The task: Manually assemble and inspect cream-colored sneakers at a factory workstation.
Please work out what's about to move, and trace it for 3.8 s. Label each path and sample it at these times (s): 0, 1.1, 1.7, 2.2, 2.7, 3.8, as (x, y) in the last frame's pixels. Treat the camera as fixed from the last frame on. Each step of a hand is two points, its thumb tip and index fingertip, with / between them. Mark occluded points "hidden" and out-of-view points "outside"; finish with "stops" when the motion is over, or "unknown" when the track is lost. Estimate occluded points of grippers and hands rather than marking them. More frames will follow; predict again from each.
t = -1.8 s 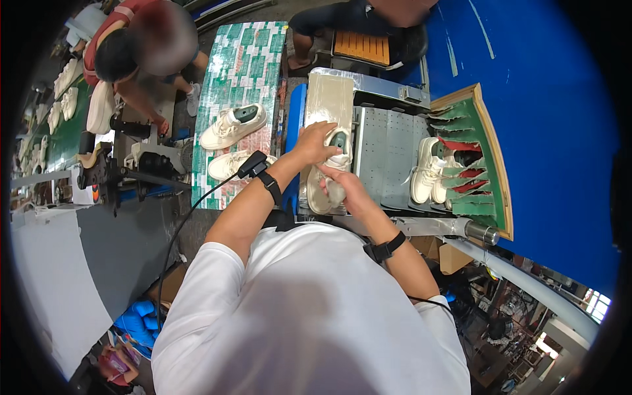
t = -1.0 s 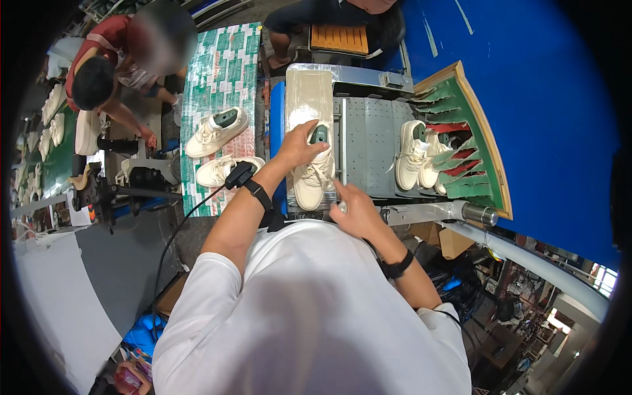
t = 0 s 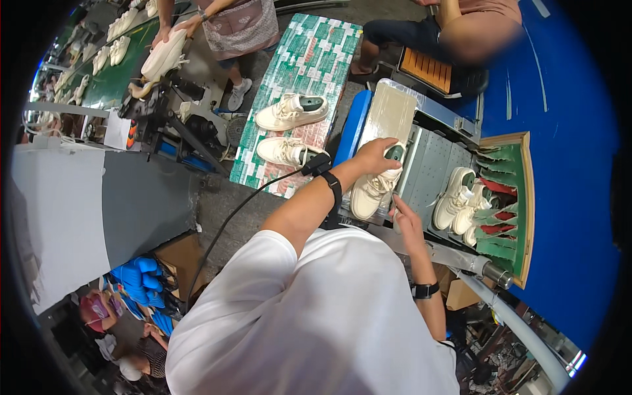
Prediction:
cream sneaker with green last: (377, 184) (311, 85) stops
cream sneaker with green last: (453, 197) (453, 197) (453, 197) (451, 195) (393, 174) (377, 174)
left hand: (399, 167)/(395, 141) (318, 88)/(319, 68) (447, 199)/(437, 172) (457, 207)/(447, 182) (400, 179)/(389, 163) (368, 167)/(365, 161)
right hand: (399, 214)/(395, 197) (401, 234)/(399, 229) (403, 251)/(401, 242) (414, 267)/(410, 259) (404, 247)/(400, 238) (400, 224)/(400, 212)

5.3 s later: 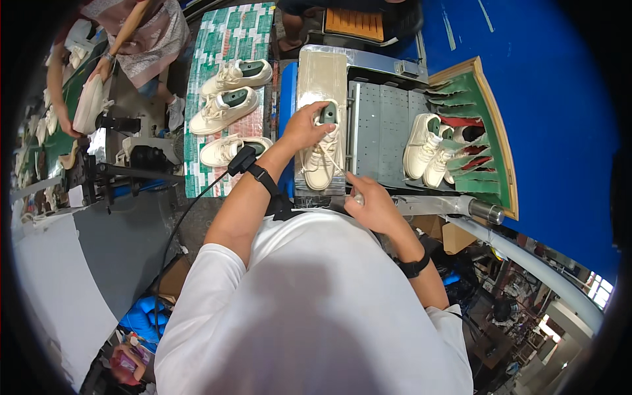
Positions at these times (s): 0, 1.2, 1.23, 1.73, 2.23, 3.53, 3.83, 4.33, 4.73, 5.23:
cream sneaker with green last: (322, 148) (322, 146) (322, 146) (323, 148) (321, 148) (240, 48) stops
cream sneaker with green last: (421, 146) (421, 146) (421, 146) (421, 146) (421, 146) (421, 146) (421, 146) (419, 136) (376, 141) (321, 141)
left hand: (332, 127)/(327, 103) (336, 129)/(331, 106) (337, 129)/(331, 106) (334, 128)/(329, 106) (329, 128)/(326, 106) (273, 69)/(266, 51) (399, 152)/(389, 128) (416, 153)/(400, 122) (366, 158)/(360, 138) (303, 142)/(303, 139)
right hand: (345, 200)/(349, 171) (327, 180)/(332, 151) (327, 179)/(332, 151) (338, 179)/(333, 158) (337, 181)/(339, 156) (366, 201)/(369, 192) (359, 213)/(360, 201) (389, 234)/(385, 225) (377, 220)/(373, 208) (336, 187)/(340, 158)

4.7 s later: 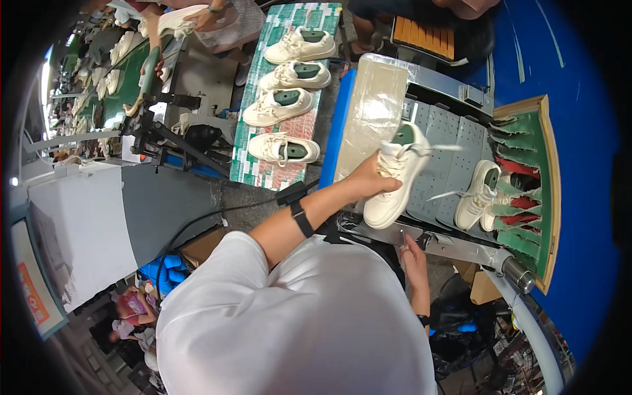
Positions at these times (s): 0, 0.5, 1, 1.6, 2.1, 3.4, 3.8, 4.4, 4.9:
cream sneaker with green last: (396, 176) (356, 158) (354, 162) (359, 170) (363, 173) (365, 171) (358, 165) (346, 139) (277, 146)
cream sneaker with green last: (283, 149) (283, 149) (283, 149) (283, 149) (283, 149) (283, 149) (283, 149) (283, 149) (269, 173)
left hand: (401, 186)/(403, 162) (342, 155)/(345, 151) (366, 148)/(365, 120) (373, 155)/(370, 130) (378, 159)/(371, 142) (380, 160)/(366, 150) (348, 141)/(347, 140) (340, 147)/(330, 122) (274, 187)/(275, 166)
right hand: (403, 250)/(404, 236) (362, 210)/(374, 180) (346, 191)/(346, 165) (367, 210)/(379, 181) (371, 213)/(385, 187) (358, 202)/(366, 174) (394, 205)/(403, 188) (395, 212)/(400, 201) (385, 214)/(390, 201)

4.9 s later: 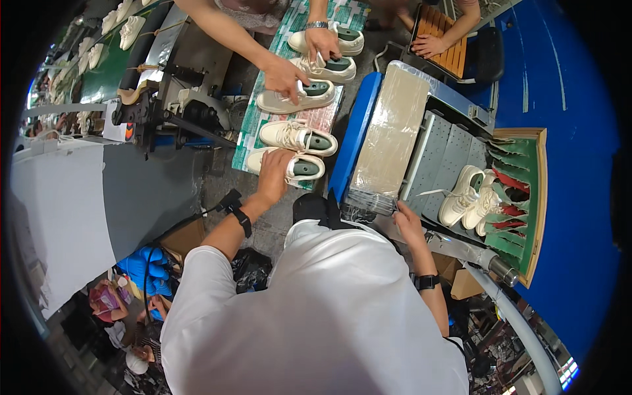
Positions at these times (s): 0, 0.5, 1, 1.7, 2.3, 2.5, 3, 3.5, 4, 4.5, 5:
cream sneaker with green last: (461, 196) (461, 196) (461, 192) (437, 194) (419, 198) (389, 173) (393, 179) (387, 173) (386, 173) (381, 173) (387, 175)
left hand: (289, 178)/(295, 158) (401, 194)/(406, 167) (461, 197)/(454, 179) (430, 216)/(438, 179) (414, 199)/(419, 172) (392, 177)/(382, 142) (379, 146)/(373, 147) (391, 157)/(399, 127) (392, 159)/(400, 131) (393, 159)/(400, 132) (400, 161)/(400, 133)
right hand: (397, 215)/(399, 203) (398, 235)/(401, 223) (414, 266)/(415, 255) (392, 239)/(391, 227) (412, 247)/(408, 235) (404, 233)/(405, 219) (384, 204)/(399, 175) (388, 189)/(383, 173) (384, 201)/(396, 172) (371, 212)/(358, 194) (396, 213)/(408, 185)

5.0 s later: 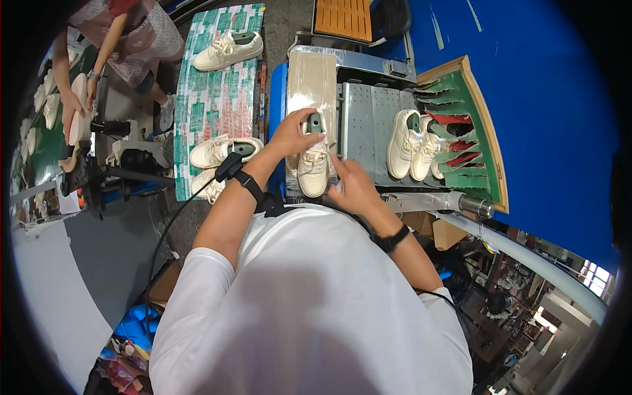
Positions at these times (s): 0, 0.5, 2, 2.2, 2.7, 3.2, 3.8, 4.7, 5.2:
cream sneaker with green last: (313, 155) (315, 155) (313, 156) (314, 155) (316, 153) (261, 91) (227, 112) stops
cream sneaker with green last: (403, 144) (403, 144) (403, 144) (403, 144) (403, 144) (403, 144) (403, 144) (339, 148) (312, 150)
left hand: (322, 138)/(315, 112) (322, 138)/(316, 111) (321, 138)/(315, 113) (323, 139)/(317, 112) (334, 155)/(302, 120) (267, 95)/(261, 66) (307, 124)/(304, 100) (352, 145)/(349, 131) (313, 150)/(297, 145)
right hand: (335, 189)/(338, 158) (329, 182)/(331, 154) (328, 178)/(321, 161) (316, 179)/(313, 157) (360, 174)/(363, 156) (359, 194)/(362, 179) (349, 209)/(351, 194) (370, 218)/(368, 206) (340, 191)/(341, 174)

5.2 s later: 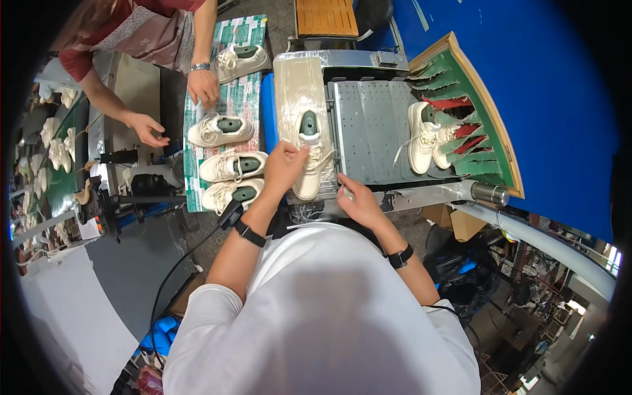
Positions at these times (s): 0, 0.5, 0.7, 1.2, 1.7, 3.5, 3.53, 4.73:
left hand: (309, 156)/(294, 153) (305, 152)/(297, 149) (283, 147)/(282, 143) (319, 145)/(319, 116) (314, 138)/(316, 114) stops
right hand: (340, 195)/(340, 177) (322, 187)/(323, 156) (314, 181)/(313, 148) (312, 176)/(312, 156) (315, 181)/(313, 150) (311, 184)/(311, 156) (311, 184)/(311, 155) (339, 207)/(339, 177)

